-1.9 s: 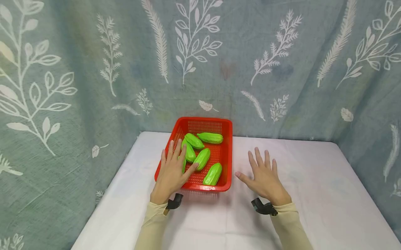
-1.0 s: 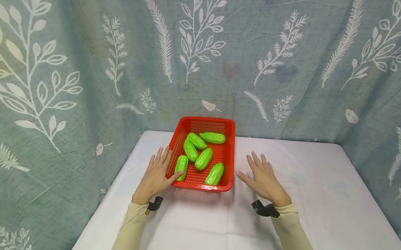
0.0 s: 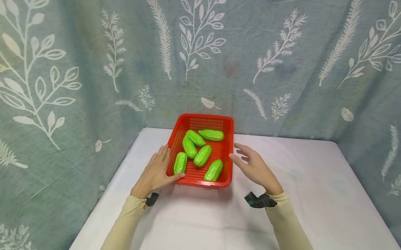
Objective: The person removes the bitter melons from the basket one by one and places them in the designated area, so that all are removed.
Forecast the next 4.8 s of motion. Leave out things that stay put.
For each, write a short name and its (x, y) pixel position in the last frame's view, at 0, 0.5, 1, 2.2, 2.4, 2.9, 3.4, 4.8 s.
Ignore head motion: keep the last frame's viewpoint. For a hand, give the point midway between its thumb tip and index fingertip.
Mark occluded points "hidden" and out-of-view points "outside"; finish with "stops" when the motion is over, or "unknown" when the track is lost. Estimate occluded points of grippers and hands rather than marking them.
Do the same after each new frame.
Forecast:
green bitter melon: (202, 156) (202, 156) (202, 156) (202, 156) (202, 156) (201, 156) (200, 156) (207, 145)
right hand: (223, 150) (210, 139) (203, 139) (199, 150) (197, 151) (198, 150) (197, 151) (203, 139)

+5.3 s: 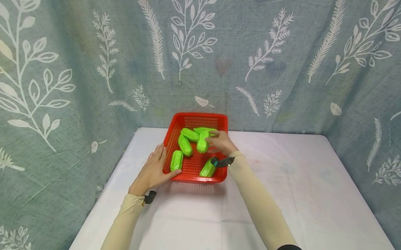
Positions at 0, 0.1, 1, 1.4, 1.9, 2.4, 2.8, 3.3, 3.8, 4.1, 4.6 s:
green bitter melon: (203, 142) (203, 141) (215, 138) (221, 137) (231, 137) (238, 145) (239, 154) (239, 160) stops
right hand: (199, 136) (199, 135) (211, 132) (217, 131) (227, 132) (235, 141) (236, 150) (235, 155) stops

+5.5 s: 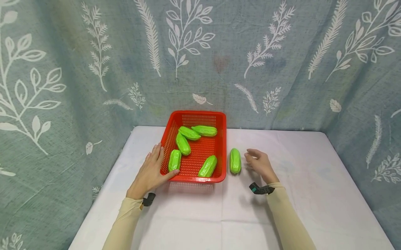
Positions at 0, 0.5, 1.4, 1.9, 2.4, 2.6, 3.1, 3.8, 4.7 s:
right hand: (238, 152) (233, 142) (201, 140) (186, 142) (179, 145) (178, 146) (174, 151) (170, 152) (168, 156)

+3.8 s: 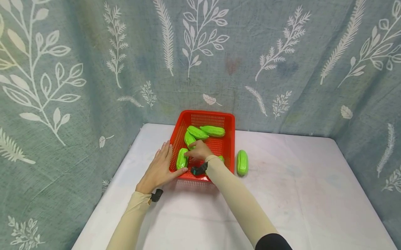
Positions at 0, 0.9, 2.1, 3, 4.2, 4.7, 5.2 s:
green bitter melon: (182, 159) (182, 159) (186, 157) (190, 152) (199, 146) (208, 146) (222, 149)
right hand: (179, 150) (177, 153) (180, 150) (186, 143) (194, 139) (204, 138) (219, 140)

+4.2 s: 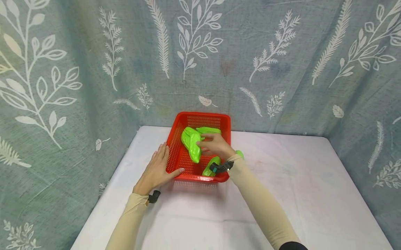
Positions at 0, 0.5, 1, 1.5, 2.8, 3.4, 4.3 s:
green bitter melon: (195, 147) (204, 146) (218, 149) (232, 152) (254, 153) (256, 160) (253, 163)
right hand: (190, 140) (200, 139) (214, 141) (228, 143) (249, 145) (251, 151) (247, 156)

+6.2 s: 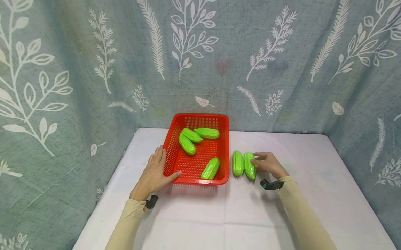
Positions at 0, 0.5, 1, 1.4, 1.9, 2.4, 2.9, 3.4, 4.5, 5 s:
right hand: (244, 158) (244, 158) (249, 158) (250, 150) (238, 144) (221, 140) (203, 137) (190, 139) (183, 144) (182, 146)

